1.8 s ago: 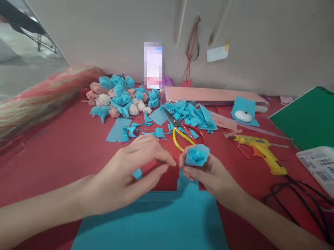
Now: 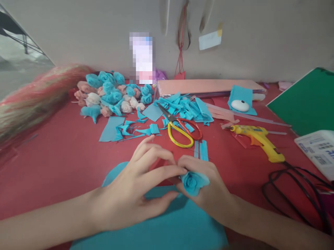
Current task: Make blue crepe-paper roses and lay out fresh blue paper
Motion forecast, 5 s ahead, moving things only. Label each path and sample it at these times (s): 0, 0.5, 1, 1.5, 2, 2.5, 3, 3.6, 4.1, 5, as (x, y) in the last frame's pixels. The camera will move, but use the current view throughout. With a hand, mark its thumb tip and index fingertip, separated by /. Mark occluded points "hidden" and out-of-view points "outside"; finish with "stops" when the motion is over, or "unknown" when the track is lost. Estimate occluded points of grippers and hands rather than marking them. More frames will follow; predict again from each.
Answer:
light blue crepe-paper rose: (194, 183) (184, 175) (184, 173) (177, 163) (172, 161) (174, 165) (176, 169) (176, 171) (177, 173) (184, 183)
left hand: (170, 183)/(186, 174) (174, 187)/(186, 167) (174, 180)/(175, 184) (164, 165)/(168, 163) (170, 167)/(168, 171) (167, 168)/(169, 172) (172, 178)/(174, 176) (175, 193)/(175, 178) (172, 186)/(173, 191) (171, 194)/(176, 211)
right hand: (177, 179)/(182, 183) (165, 191)/(187, 192) (170, 191)/(179, 186) (172, 183)/(170, 166) (169, 183)/(169, 193) (171, 181)/(172, 190) (175, 182)/(167, 182) (176, 184)/(166, 182) (177, 183)/(167, 181) (177, 183)/(170, 180)

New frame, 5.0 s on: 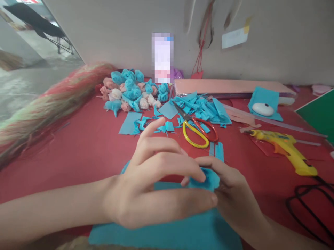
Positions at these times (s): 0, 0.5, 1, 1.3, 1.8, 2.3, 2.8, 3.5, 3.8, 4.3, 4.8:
light blue crepe-paper rose: (206, 180) (216, 190) (215, 198) (215, 199) (213, 190) (209, 187) (208, 191) (223, 182) (240, 176) (225, 171) (121, 127)
right hand: (195, 180)/(189, 176) (196, 185)/(187, 174) (192, 189)/(185, 185) (187, 195)/(198, 202) (186, 206)/(210, 208) (181, 214)/(204, 213) (185, 196)/(202, 203) (204, 172)/(215, 184) (212, 165)/(222, 175) (205, 163)/(210, 154) (193, 158)/(194, 146)

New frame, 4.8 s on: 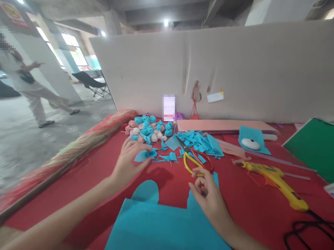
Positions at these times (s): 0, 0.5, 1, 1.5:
light blue crepe-paper rose: (143, 156) (132, 131) (145, 133) (147, 134)
left hand: (149, 155)/(151, 151) (138, 131)/(139, 126) (148, 134)/(150, 129) (147, 140)/(149, 131)

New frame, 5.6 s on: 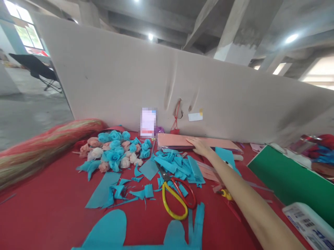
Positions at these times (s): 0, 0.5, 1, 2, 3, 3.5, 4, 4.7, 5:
plastic-wrapped crepe paper pack with pink top: (198, 142) (198, 128) (186, 135) outside outside outside outside outside outside
right hand: (187, 147)/(185, 142) (194, 131)/(192, 127) (196, 135)/(186, 127) outside outside outside outside outside outside

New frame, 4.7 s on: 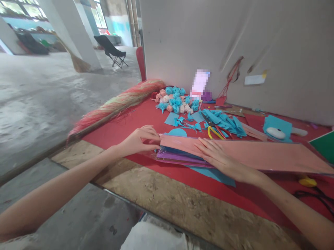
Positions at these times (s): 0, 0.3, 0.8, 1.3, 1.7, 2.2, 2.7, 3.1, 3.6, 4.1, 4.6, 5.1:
dark blue folded crepe paper: (180, 153) (180, 153) (180, 153) (180, 153) (180, 153) (180, 153) (168, 157) (167, 157) (162, 154) (161, 154) (157, 144) (153, 146)
left hand: (159, 148)/(162, 143) (160, 152)/(163, 148) (159, 153)/(165, 152) (159, 153)/(167, 151) (159, 158)/(166, 157) (160, 154)/(166, 155) (158, 155)/(160, 155) (156, 159)/(162, 154) (158, 153)/(162, 154) (159, 154)/(166, 158) (153, 155)/(158, 157) (153, 143)/(153, 147)
right hand: (207, 158)/(195, 145) (203, 159)/(195, 146) (198, 160)/(193, 162) (199, 160)/(194, 162) (185, 165)/(184, 163) (179, 158)/(179, 163) (181, 160)/(179, 165) (182, 161)/(178, 163) (176, 159)/(175, 161) (176, 161)/(175, 165) stops

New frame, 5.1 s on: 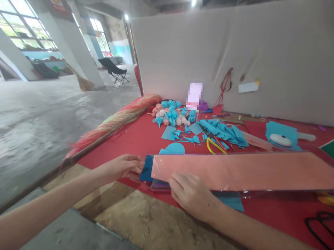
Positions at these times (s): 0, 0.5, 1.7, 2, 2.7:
dark blue folded crepe paper: (147, 169) (152, 163) (130, 152) (131, 159) (131, 160)
left hand: (147, 164)/(148, 167) (161, 163)/(161, 161) (118, 144)/(121, 139) (119, 146)/(121, 146) (118, 149)/(109, 156)
right hand: (173, 185)/(171, 188) (177, 180)/(177, 186) (181, 177)/(175, 184) (167, 172)/(163, 168) (156, 164)/(157, 161)

